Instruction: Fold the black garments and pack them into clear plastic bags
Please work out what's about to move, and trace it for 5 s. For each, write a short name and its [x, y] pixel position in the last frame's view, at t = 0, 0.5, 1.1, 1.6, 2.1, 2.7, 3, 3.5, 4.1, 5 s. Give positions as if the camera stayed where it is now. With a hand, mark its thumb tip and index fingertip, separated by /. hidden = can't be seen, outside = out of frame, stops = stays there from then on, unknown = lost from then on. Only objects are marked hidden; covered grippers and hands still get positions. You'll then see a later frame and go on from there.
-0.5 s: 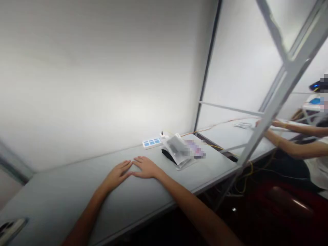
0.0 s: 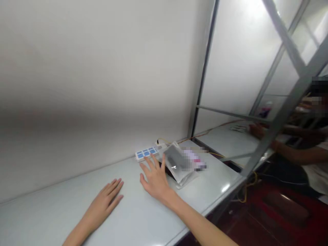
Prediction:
black garment: [175, 159] [157, 160] [131, 162] [129, 184] [127, 195] [127, 218] [136, 217] [131, 207] [131, 203] [111, 226]
clear plastic bag: [177, 163] [159, 163] [131, 164] [127, 178] [135, 193] [113, 176] [96, 178] [88, 184] stops
left hand: [121, 197]/[124, 182] [121, 198]/[125, 182] [114, 189]/[115, 174] [117, 191]/[125, 183] [122, 193]/[125, 183] [105, 218]/[118, 205] [131, 224]/[135, 204] [120, 205]/[131, 192] [128, 190]/[126, 176] [111, 199]/[107, 208]

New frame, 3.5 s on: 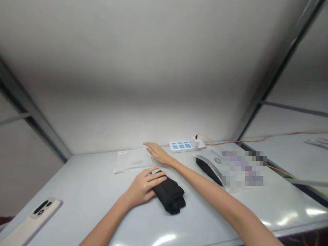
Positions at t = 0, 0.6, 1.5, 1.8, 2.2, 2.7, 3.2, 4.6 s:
black garment: [169, 193] [167, 189] [151, 202] [148, 205] [152, 204] [161, 217] [162, 212] [157, 220]
left hand: [157, 187]/[168, 179] [165, 177]/[163, 163] [152, 179]/[147, 185] [132, 162]/[127, 173] [136, 233]/[146, 202] [143, 180]/[143, 180] [156, 212]/[159, 189] outside/[141, 238]
right hand: [148, 150]/[143, 147] [166, 175]/[160, 166] [163, 198]/[154, 178] [174, 196]/[161, 175] [183, 221]/[170, 197] [181, 173]/[179, 175] [171, 206]/[167, 184] outside/[178, 219]

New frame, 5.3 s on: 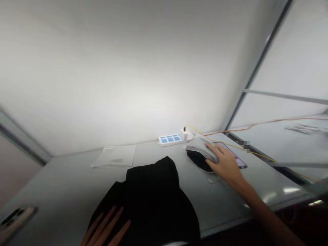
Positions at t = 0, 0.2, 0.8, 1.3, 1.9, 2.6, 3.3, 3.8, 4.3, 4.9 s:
black garment: [199, 161] [189, 149] [151, 171] [151, 170] [148, 192] [142, 180] [163, 186] [136, 196] [157, 187] [151, 181]
clear plastic bag: [204, 150] [194, 143] [153, 165] [153, 159] [114, 154] stops
right hand: [208, 158]/[206, 145] [197, 148]/[193, 134] [151, 162]/[145, 155] [156, 151]/[157, 155] [119, 140]/[119, 141] [128, 137]/[124, 135] [167, 173]/[157, 166] [159, 204]/[153, 192] [193, 171]/[193, 162] [188, 169]/[186, 169]

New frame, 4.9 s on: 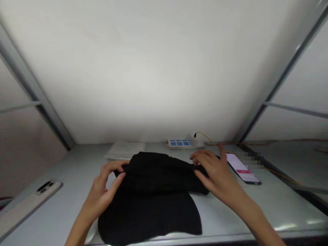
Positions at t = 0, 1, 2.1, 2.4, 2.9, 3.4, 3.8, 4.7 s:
black garment: [161, 174] [159, 197] [163, 198] [162, 212] stops
black garment: [214, 166] [214, 166] [194, 158] [187, 155] [160, 164] [163, 175] [171, 182] [182, 198]
clear plastic bag: [216, 169] [216, 169] [194, 161] [186, 158] [161, 167] [161, 160] [148, 162] [121, 150]
left hand: [120, 176]/[121, 176] [131, 163]/[129, 155] [159, 203]/[164, 184] [160, 167]/[166, 157] [155, 170]/[157, 161] [153, 164]/[160, 162] [162, 182]/[167, 175] [169, 202]/[174, 190]
right hand: [195, 172]/[194, 172] [169, 157]/[168, 150] unknown

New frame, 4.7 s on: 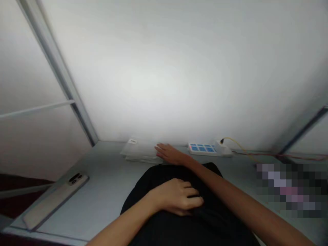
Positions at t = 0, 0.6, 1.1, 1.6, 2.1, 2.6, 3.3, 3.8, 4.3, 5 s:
black garment: [210, 213] [187, 175] [194, 184] [191, 186] [186, 182] [184, 184] [182, 193] [196, 158] [185, 197] [187, 203]
left hand: [195, 215]/[201, 202] [187, 173]/[187, 168] [184, 170]/[188, 170] [179, 189]/[183, 174] [164, 161]/[166, 159] [167, 166]/[168, 167] [160, 172]/[156, 169] [158, 164]/[155, 162] [172, 215]/[178, 201] [156, 214]/[163, 190]
right hand: [157, 155]/[154, 149] [199, 164]/[189, 158] [204, 181]/[198, 170] [207, 191]/[200, 170] [204, 180]/[198, 166] [197, 192]/[188, 184] [209, 186]/[208, 182] [237, 178]/[236, 177] [208, 201]/[209, 197] [205, 243]/[195, 193]

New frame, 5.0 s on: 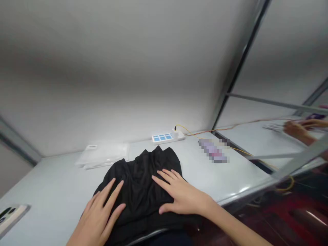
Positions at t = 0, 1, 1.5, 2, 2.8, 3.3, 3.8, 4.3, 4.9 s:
black garment: [143, 187] [145, 190] [147, 187] [145, 181] [146, 190] [146, 192] [147, 193] [146, 191] [147, 186]
left hand: [120, 208]/[123, 184] [116, 196]/[122, 179] [125, 192]/[133, 183] [129, 188]/[131, 172] [134, 218]/[137, 192] [133, 227]/[137, 199] [110, 220]/[125, 200] [86, 225]/[103, 206] [102, 180]/[102, 184]
right hand: [160, 211]/[153, 176] [173, 201]/[169, 180] [166, 182]/[165, 167] [159, 182]/[159, 165] [161, 191]/[161, 171] [162, 214]/[155, 187] [192, 209]/[176, 193] [196, 201]/[189, 200] [177, 155]/[179, 153]

